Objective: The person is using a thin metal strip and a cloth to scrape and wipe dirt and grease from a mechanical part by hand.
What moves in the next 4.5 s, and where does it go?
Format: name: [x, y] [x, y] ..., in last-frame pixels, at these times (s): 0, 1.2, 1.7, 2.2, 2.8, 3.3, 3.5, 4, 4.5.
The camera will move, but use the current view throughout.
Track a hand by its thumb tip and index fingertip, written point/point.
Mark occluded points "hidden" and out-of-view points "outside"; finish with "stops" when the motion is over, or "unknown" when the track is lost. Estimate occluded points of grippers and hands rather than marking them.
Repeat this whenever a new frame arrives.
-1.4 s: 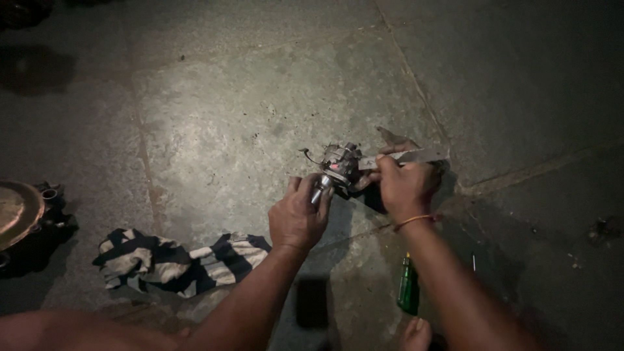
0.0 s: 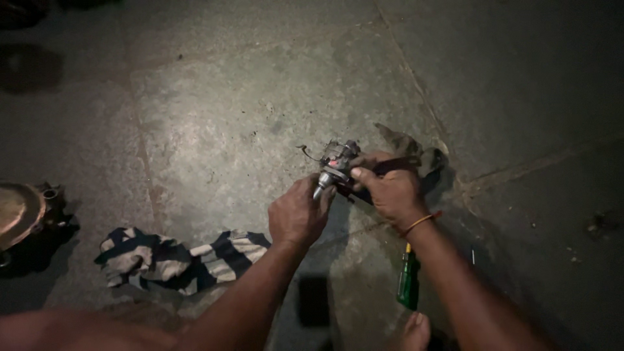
thin flat metal strip: [388, 165] [342, 148] [345, 154] [350, 153] [385, 200] [372, 198] [371, 198] [376, 197] [382, 201]
right hand: [360, 170]/[359, 164] [338, 168]/[328, 161] [340, 169]/[332, 160] [341, 172]/[330, 160] [368, 207]/[368, 219] [351, 202]/[353, 209] [348, 201]/[349, 208] [355, 202]/[355, 209] [364, 205]/[362, 212]

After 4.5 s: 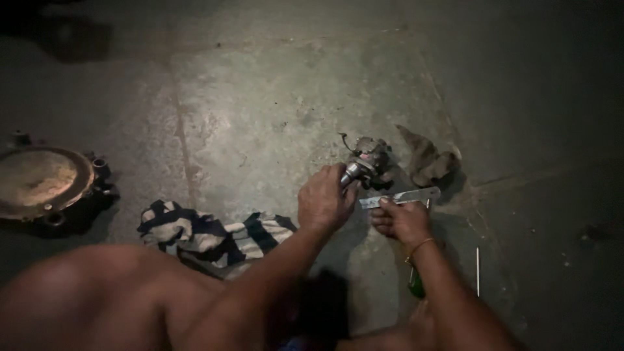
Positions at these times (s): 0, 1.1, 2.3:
greasy metal mechanical part: [365, 163] [343, 144] [357, 153]
thin flat metal strip: [400, 198] [401, 199] [395, 183]
left hand: [355, 186]/[341, 170] [355, 162]/[339, 163] [353, 180]/[342, 170]
right hand: [382, 201]/[380, 208] [385, 202]/[384, 208] [397, 183]/[390, 187]

